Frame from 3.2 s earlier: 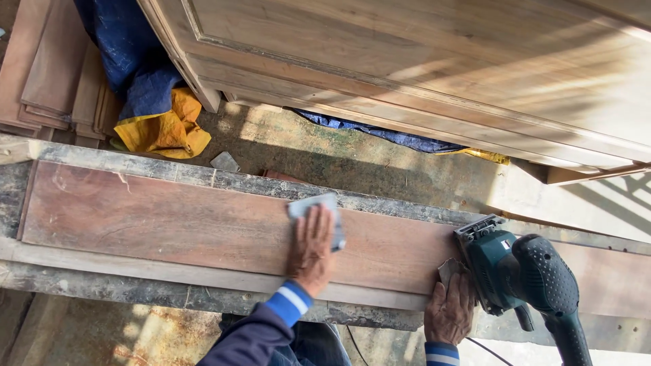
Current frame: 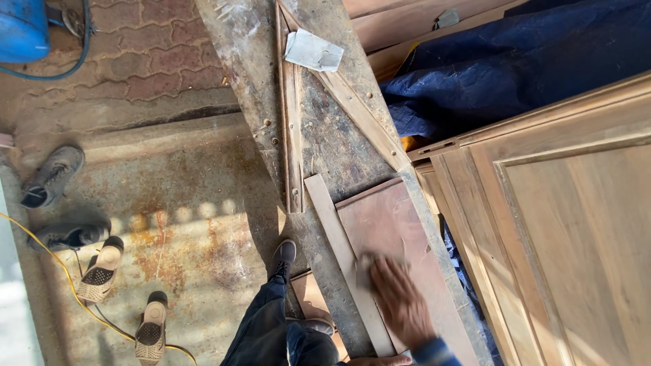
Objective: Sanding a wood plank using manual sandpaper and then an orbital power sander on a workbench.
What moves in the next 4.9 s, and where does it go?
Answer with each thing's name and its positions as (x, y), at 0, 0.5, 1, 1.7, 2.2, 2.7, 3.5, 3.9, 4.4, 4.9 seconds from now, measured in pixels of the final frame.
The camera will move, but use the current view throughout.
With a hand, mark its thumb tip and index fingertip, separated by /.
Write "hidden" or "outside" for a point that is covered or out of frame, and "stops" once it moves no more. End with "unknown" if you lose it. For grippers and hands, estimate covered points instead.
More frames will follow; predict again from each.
folded light blue-grey sandpaper: hidden hidden hidden (342, 304) (366, 219) (372, 206) (413, 201) (376, 201) (386, 222) (389, 222)
worn brown sandpaper piece: (374, 269) (369, 269) (388, 275) (396, 210) (412, 268) (418, 281) (418, 282) (408, 291) (413, 297) (415, 296)
right hand: (373, 291)/(375, 265) (367, 291)/(370, 265) (382, 295)/(388, 269) (390, 234)/(395, 225) (402, 284)/(414, 268) (405, 296)/(420, 279) (404, 297)/(417, 282) (395, 304)/(411, 289) (398, 307)/(417, 298) (397, 302)/(416, 294)

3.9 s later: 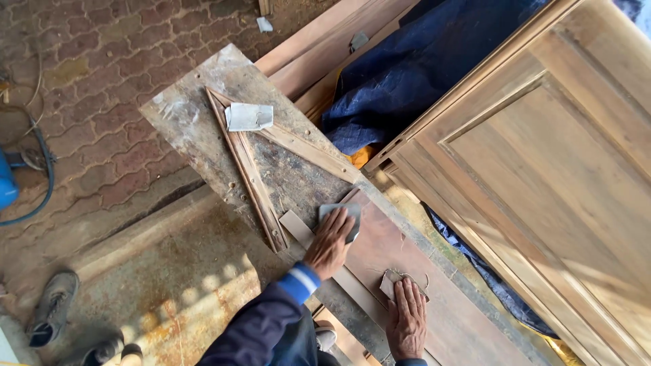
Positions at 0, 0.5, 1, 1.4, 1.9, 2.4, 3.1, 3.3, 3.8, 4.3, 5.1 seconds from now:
folded light blue-grey sandpaper: (341, 219) (356, 234) (358, 233) (337, 222) (335, 203) (338, 217) stops
worn brown sandpaper piece: (398, 285) (404, 287) (405, 286) (391, 282) (404, 313) (450, 344) (369, 267) (400, 276) (402, 261) (342, 288) (433, 345)
left hand: (351, 239)/(349, 216) (352, 260)/(365, 237) (350, 254)/(364, 234) (328, 232)/(337, 221) (324, 217)/(334, 198) (330, 230)/(340, 218) stops
right hand: (392, 301)/(399, 282) (395, 302)/(407, 287) (393, 298)/(405, 284) (381, 294)/(396, 282) (390, 324)/(408, 313) (433, 345)/(449, 342) (365, 286)/(377, 268) (391, 284)/(406, 275) (395, 272)/(409, 262) (334, 299)/(353, 287) (423, 345)/(433, 344)

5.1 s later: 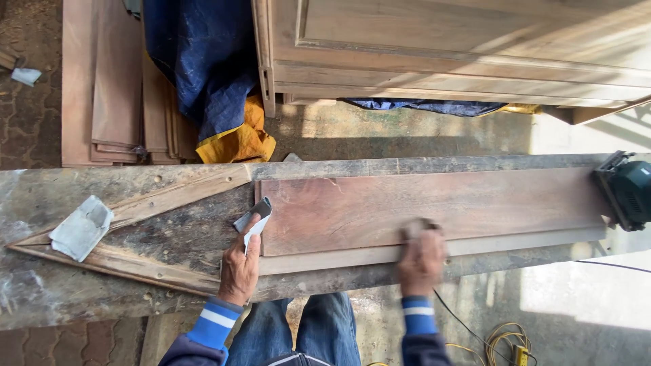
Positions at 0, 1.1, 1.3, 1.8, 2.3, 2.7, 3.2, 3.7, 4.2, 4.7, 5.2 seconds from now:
folded light blue-grey sandpaper: (254, 219) (438, 211) (347, 194) (300, 191) (301, 191) (302, 192) (300, 191) (299, 194) (296, 186) (299, 190) (299, 191)
worn brown sandpaper piece: (420, 231) (527, 187) (493, 184) (540, 170) (537, 158) (448, 217) (459, 225) (427, 244) (328, 249) (303, 253) (336, 260)
left hand: (256, 238)/(256, 218) (441, 238)/(447, 202) (372, 211)/(362, 183) (333, 202)/(314, 177) (333, 204)/(314, 180) (333, 205)/(313, 181) (331, 204)/(311, 179) (326, 205)/(306, 180) (321, 202)/(314, 180) (326, 204)/(318, 184) (326, 207)/(318, 185)
right hand: (413, 239)/(420, 230) (523, 199)/(530, 190) (487, 195)/(487, 187) (520, 177)/(530, 168) (486, 179)/(495, 164) (448, 227)/(453, 210) (461, 239)/(469, 219) (427, 260)/(427, 237) (338, 267)/(329, 244) (303, 279)/(291, 256) (343, 274)/(337, 254)

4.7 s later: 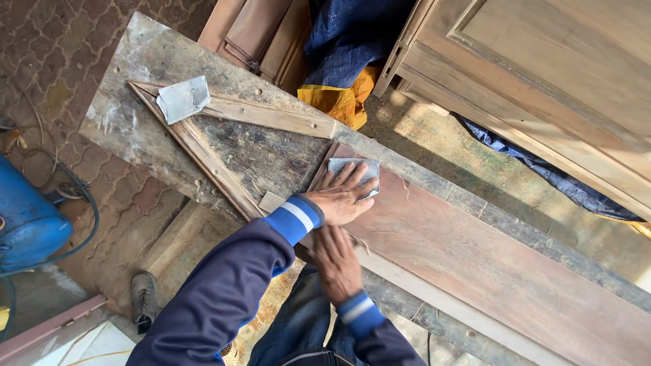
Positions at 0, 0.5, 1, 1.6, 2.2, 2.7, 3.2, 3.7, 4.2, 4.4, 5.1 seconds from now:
folded light blue-grey sandpaper: (355, 175) (355, 176) (358, 181) (361, 195) (364, 197) (427, 265) (426, 262) (426, 259) (388, 251) (333, 208) (339, 160)
worn brown sandpaper piece: (328, 234) (353, 258) (452, 298) (506, 325) (572, 356) (473, 239) (381, 213) (356, 195) (359, 193) (419, 222) (427, 234)
left hand: (373, 203)/(375, 179) (371, 205)/(375, 180) (372, 214)/(378, 183) (381, 224)/(381, 191) (386, 226)/(384, 193) (422, 305)/(442, 271) (431, 301)/(441, 273) (439, 295)/(445, 273) (398, 289)/(405, 259) (352, 238)/(342, 203) (367, 188)/(348, 155)
right hand: (314, 256)/(316, 230) (352, 273)/(357, 253) (448, 313)/(454, 296) (496, 339)/(498, 322) outside/(576, 357) (477, 254)/(477, 237) (383, 230)/(377, 210) (365, 213)/(355, 192) (372, 211)/(363, 192) (418, 243)/(418, 228) (424, 251)/(427, 234)

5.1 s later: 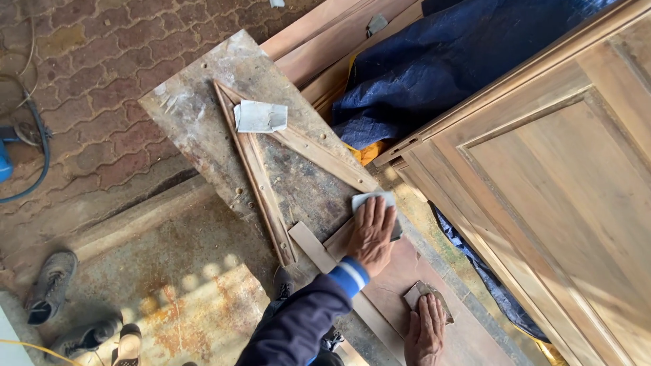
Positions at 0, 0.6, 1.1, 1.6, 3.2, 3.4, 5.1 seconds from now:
folded light blue-grey sandpaper: (376, 208) (376, 212) (381, 210) (376, 212) (359, 222) (422, 316) (372, 211)
worn brown sandpaper piece: (423, 298) (426, 297) (429, 298) (444, 343) outside outside (434, 340)
left hand: (390, 240)/(388, 208) (386, 242)/(388, 213) (393, 240)/(395, 207) (395, 246)/(391, 211) (382, 252)/(379, 224) (420, 336)/(424, 302) (378, 244)/(386, 218)
right hand: (415, 312)/(424, 298) (418, 313)/(426, 299) (420, 311)/(429, 297) (435, 354)/(447, 347) outside outside outside/(421, 354)

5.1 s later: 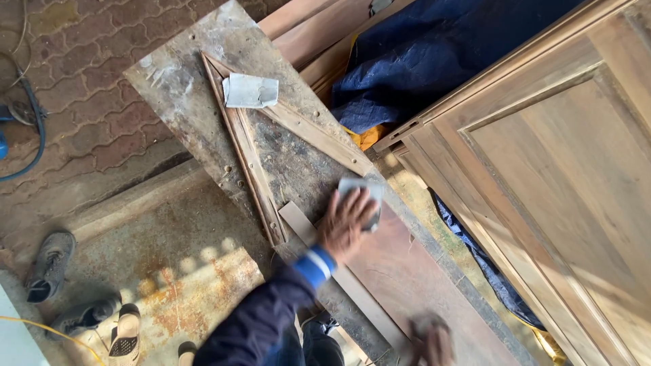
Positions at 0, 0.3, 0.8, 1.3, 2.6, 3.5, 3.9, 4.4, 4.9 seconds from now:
folded light blue-grey sandpaper: (362, 196) (363, 181) (290, 197) (280, 204) (293, 212) (329, 214) (328, 206) (334, 201) (354, 210)
worn brown sandpaper piece: (427, 327) (357, 232) (331, 235) (341, 263) (409, 335) (372, 279) (447, 361) (451, 358) outside
left hand: (368, 230)/(376, 203) (361, 206)/(370, 202) (290, 217)/(284, 190) (280, 221)/(276, 195) (292, 225)/(290, 201) (332, 227)/(331, 212) (328, 222)/(329, 208) (332, 216)/(334, 200) (352, 225)/(353, 206)
right hand: (411, 356)/(413, 341) (332, 250)/(333, 226) (332, 257)/(330, 233) (347, 285)/(342, 263) (407, 353)/(407, 332) (364, 299)/(367, 279) outside/(441, 359) (428, 362)/(441, 351) outside

